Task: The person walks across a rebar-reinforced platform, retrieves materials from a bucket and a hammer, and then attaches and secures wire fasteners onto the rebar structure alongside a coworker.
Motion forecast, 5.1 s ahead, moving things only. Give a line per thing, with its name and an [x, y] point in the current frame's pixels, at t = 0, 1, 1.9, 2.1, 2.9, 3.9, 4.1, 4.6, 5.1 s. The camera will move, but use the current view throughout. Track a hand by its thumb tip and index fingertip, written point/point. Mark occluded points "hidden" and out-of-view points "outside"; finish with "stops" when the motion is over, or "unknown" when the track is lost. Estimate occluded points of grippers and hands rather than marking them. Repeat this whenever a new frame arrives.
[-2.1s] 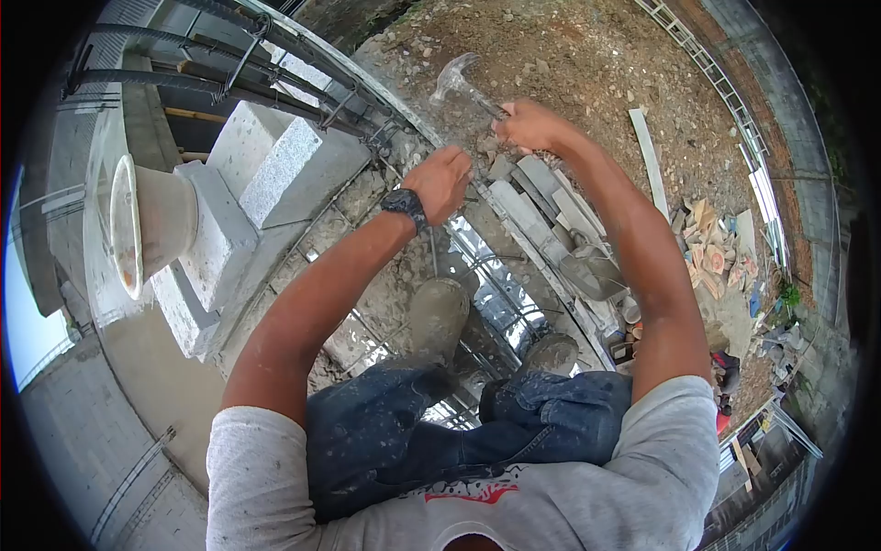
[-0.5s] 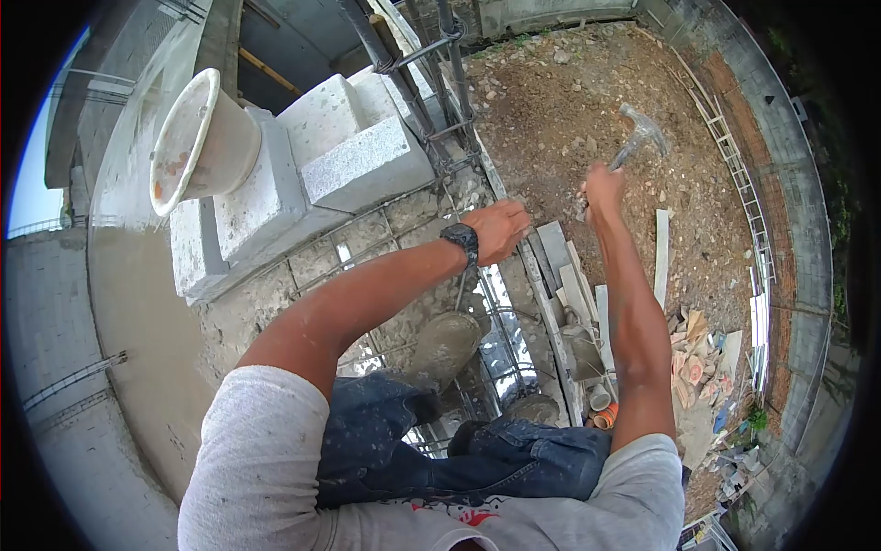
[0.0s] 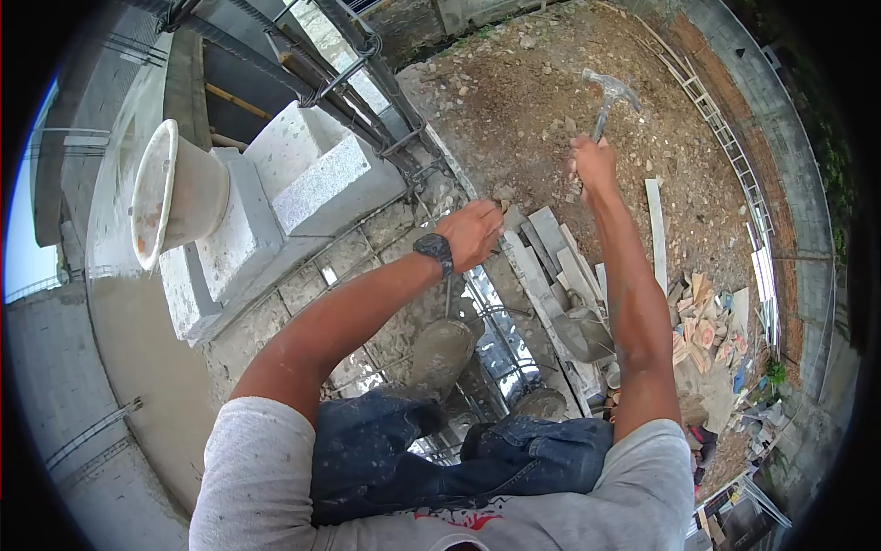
metal claw hammer: [604, 113] [524, 157] [527, 166] [505, 172] [574, 199] [571, 243] [573, 246] [570, 242] [573, 232]
left hand: [499, 232]/[498, 225] [502, 233]/[497, 227] [500, 221]/[501, 214] [500, 229]/[497, 224] [486, 227]/[485, 221] [453, 279]/[448, 275] [456, 281]/[451, 280] [452, 266]/[437, 268] [441, 281]/[433, 278]
right hand: [575, 138]/[577, 144] [517, 203]/[519, 205] [532, 201]/[533, 204] [519, 214]/[523, 217] [577, 241]/[582, 245] [591, 287]/[595, 273] [591, 289]/[597, 279] [588, 287]/[593, 278] [588, 301]/[588, 283]

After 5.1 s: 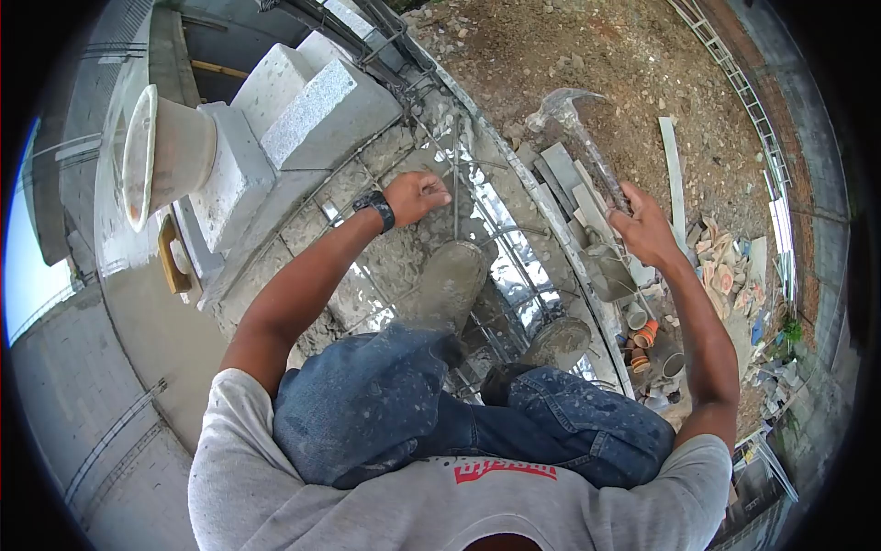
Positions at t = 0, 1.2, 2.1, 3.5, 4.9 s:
metal claw hammer: [588, 142] [532, 314] [543, 322] stops
left hand: [447, 200]/[439, 199] [463, 197]/[454, 184] [463, 197]/[460, 191] [445, 197]/[439, 195] [439, 210]/[430, 204]
right hand: [610, 214]/[609, 196] [578, 351]/[576, 344] [514, 147]/[512, 146] [534, 125]/[532, 124] [473, 202]/[470, 196]

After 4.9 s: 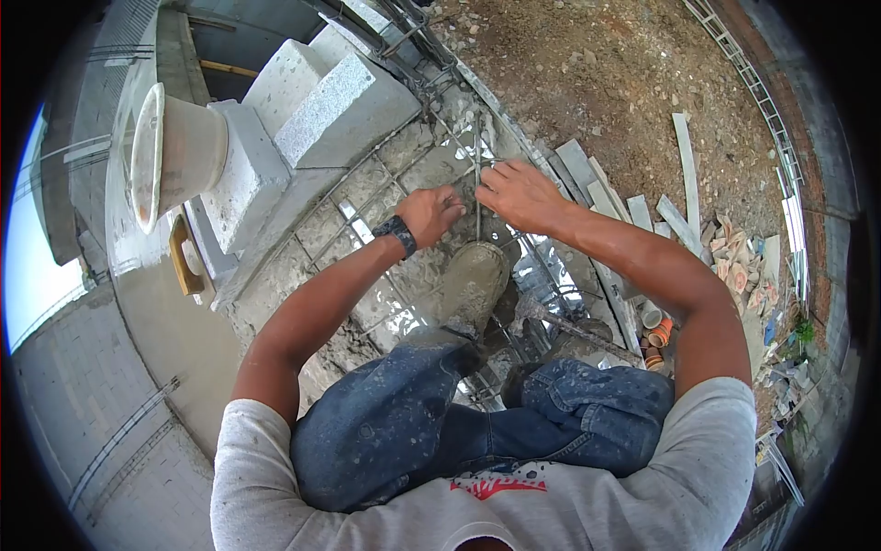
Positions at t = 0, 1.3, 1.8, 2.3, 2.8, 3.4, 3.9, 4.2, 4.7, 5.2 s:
thin tie wire: [468, 185] [490, 195] [498, 183] [499, 189] [497, 190] [500, 190] [492, 194] [492, 196] [495, 196] [500, 199]
left hand: [461, 211]/[451, 204] [484, 200]/[472, 194] [496, 184]/[487, 176] [492, 191]/[485, 181] [492, 189]/[481, 180] [490, 189]/[481, 180] [479, 192]/[473, 184] [484, 195]/[477, 187] [485, 194]/[478, 187] [489, 200]/[485, 190]
right hand: [497, 203]/[493, 197] [499, 200]/[508, 203] [501, 192]/[510, 194] [504, 198]/[513, 201] [503, 191]/[513, 197] [509, 192]/[516, 194] [502, 201]/[508, 204] [500, 218]/[509, 213] stops

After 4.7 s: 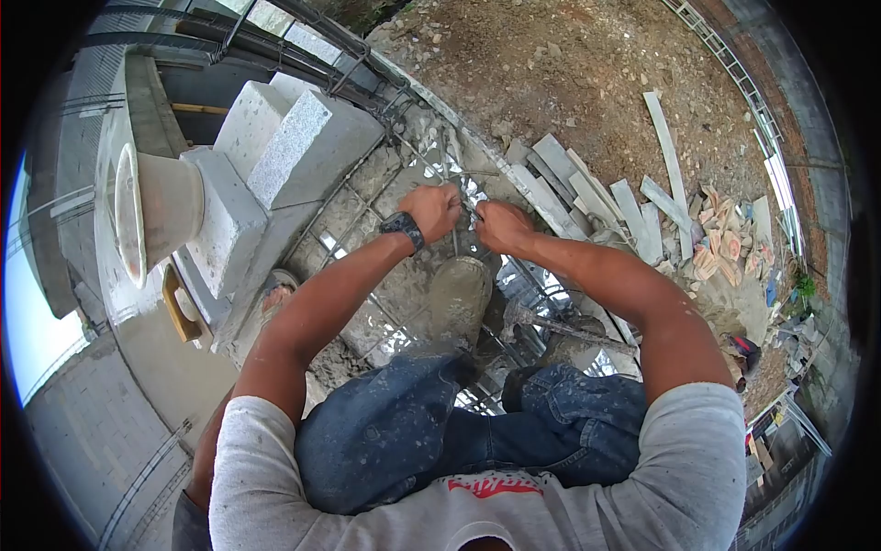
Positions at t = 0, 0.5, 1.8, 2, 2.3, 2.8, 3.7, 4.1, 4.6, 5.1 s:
right hand: [479, 227]/[486, 222] [484, 226]/[488, 223] [482, 223]/[483, 216] [480, 222]/[484, 214] [479, 220]/[481, 210] [482, 214]/[483, 217] [486, 205]/[491, 200] [480, 197]/[486, 196] [472, 204]/[475, 204] [471, 212]/[473, 209]

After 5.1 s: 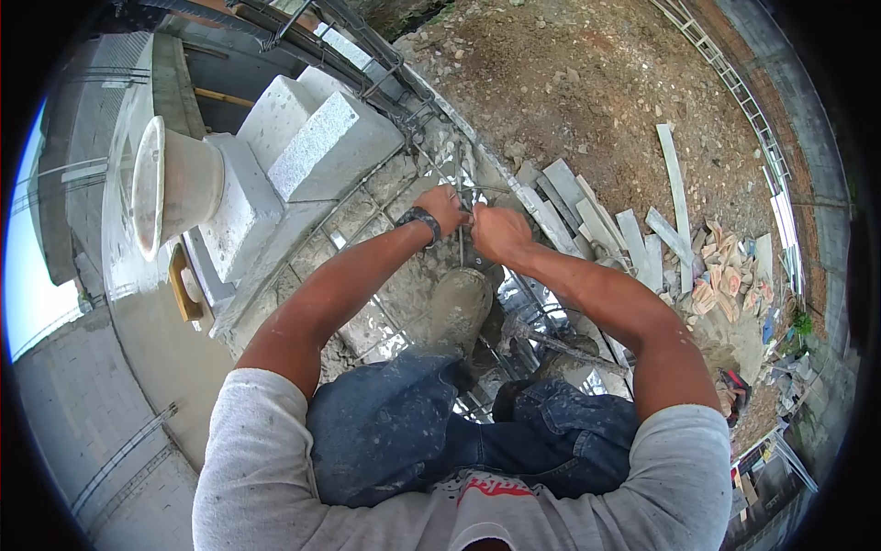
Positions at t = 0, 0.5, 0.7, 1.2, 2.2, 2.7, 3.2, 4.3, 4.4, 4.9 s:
thin tie wire: [469, 212] [448, 195] [447, 197] [459, 204] [467, 205] [479, 210] [478, 212] [465, 205] stops
left hand: [468, 217]/[452, 207] [462, 209]/[450, 201] [467, 211]/[453, 201] [467, 214]/[452, 211] [464, 209]/[457, 209] [471, 217]/[470, 210] [472, 218]/[473, 213] [468, 221]/[462, 221] [470, 216]/[463, 217] [475, 215]/[467, 207]
right hand: [480, 225]/[482, 222] [461, 204]/[464, 205] [463, 204]/[464, 206] [474, 216]/[473, 212] [479, 221]/[480, 213] [482, 222]/[481, 210] [481, 218]/[482, 216] [475, 216]/[479, 222] [480, 207]/[477, 216] [469, 211]/[469, 214]

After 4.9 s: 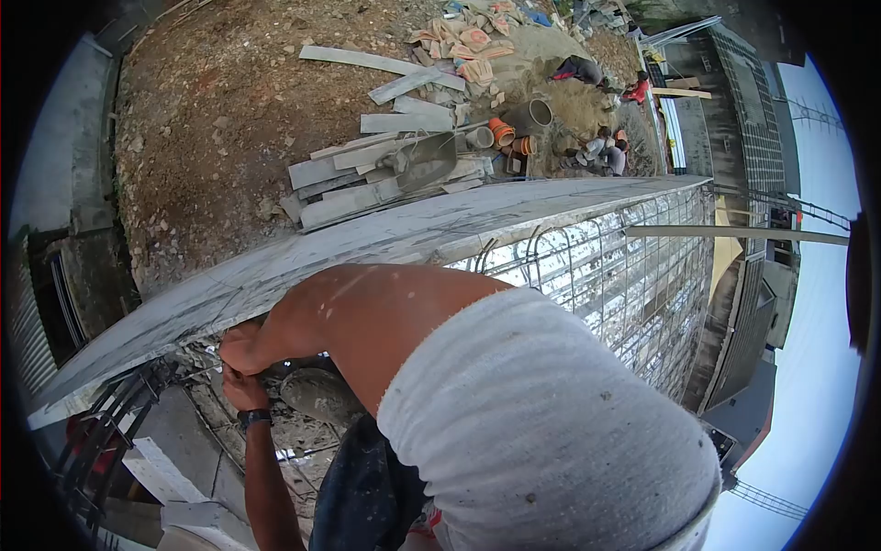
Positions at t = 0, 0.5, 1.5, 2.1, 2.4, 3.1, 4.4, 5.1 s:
thin tie wire: [227, 362] [227, 362] [233, 366] [243, 353] [238, 352] [235, 347] [233, 353] [227, 356]
right hand: [231, 369]/[238, 365] [256, 368]/[246, 362] [249, 359]/[244, 354] [297, 358]/[282, 354] [291, 363]/[276, 354] [292, 362]/[275, 357] stops

